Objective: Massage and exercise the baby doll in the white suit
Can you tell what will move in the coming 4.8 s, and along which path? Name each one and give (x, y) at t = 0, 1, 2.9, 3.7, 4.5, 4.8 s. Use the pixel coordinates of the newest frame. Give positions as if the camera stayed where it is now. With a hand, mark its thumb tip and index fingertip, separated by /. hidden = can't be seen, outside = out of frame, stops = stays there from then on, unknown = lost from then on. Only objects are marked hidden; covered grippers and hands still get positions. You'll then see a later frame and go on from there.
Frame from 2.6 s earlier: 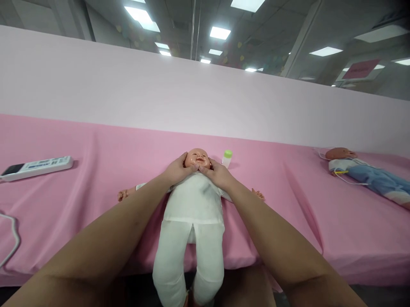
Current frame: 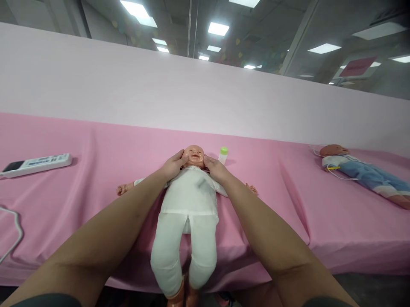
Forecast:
left hand: (190, 153)/(191, 150) (188, 155)/(185, 149) (187, 153)/(186, 149) (189, 155)/(187, 149) (194, 160)/(188, 150) (194, 161)/(190, 151)

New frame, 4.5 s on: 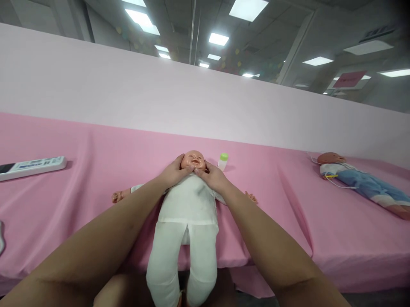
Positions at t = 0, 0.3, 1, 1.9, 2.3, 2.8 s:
left hand: (194, 166)/(188, 155) (195, 167)/(191, 156) (184, 155)/(191, 157) (194, 167)/(186, 155) (188, 159)/(189, 156) (183, 156)/(188, 158)
right hand: (196, 169)/(199, 161) (197, 168)/(200, 160) (206, 162)/(200, 162) (196, 168)/(199, 162) (202, 164)/(200, 162) (206, 161)/(200, 163)

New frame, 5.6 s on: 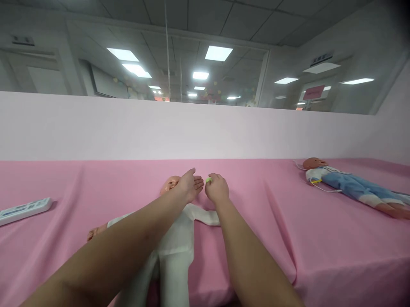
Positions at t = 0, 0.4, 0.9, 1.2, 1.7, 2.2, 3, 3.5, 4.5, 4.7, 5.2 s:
baby doll in white suit: (173, 240) (173, 240) (173, 240) (173, 240) (173, 240) (173, 240) (167, 250) (170, 229) (170, 231) stops
right hand: (210, 182)/(209, 176) (163, 205)/(160, 185) (142, 228)/(144, 201) (128, 250)/(130, 207) (138, 233)/(139, 202) (140, 231)/(151, 193) (160, 238)/(164, 203) (169, 225)/(168, 202) (183, 208)/(181, 200) stops

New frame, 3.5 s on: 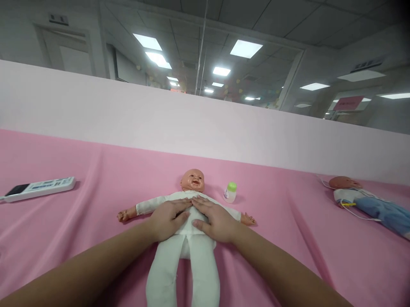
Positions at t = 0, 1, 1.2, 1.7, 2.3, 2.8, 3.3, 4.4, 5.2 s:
left hand: (189, 213)/(197, 202) (190, 240)/(206, 227) (195, 236)/(209, 220) (184, 206)/(187, 193) (184, 205)/(187, 193) (187, 220)/(195, 202) (189, 219)/(194, 197) (188, 215)/(190, 192) (186, 204)/(187, 194)
right hand: (194, 226)/(192, 200) (208, 209)/(203, 199) (206, 209)/(202, 199) (207, 210)/(202, 198) (195, 233)/(188, 208) (208, 204)/(203, 194) (207, 205)/(204, 195) (202, 214)/(206, 195) (206, 211)/(202, 197)

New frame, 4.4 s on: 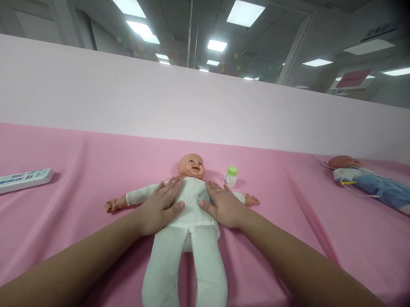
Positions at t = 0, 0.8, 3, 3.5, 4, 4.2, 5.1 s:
left hand: (184, 206)/(185, 180) (182, 193)/(183, 182) (139, 187)/(129, 182) (139, 176)/(137, 175) (135, 175)/(134, 174) (135, 176)/(137, 172) (136, 177)/(139, 174)
right hand: (200, 203)/(204, 182) (204, 199)/(200, 184) (236, 194)/(234, 187) (239, 181)/(239, 187) (239, 180)/(237, 186) (241, 182)/(238, 185) (242, 184)/(235, 185)

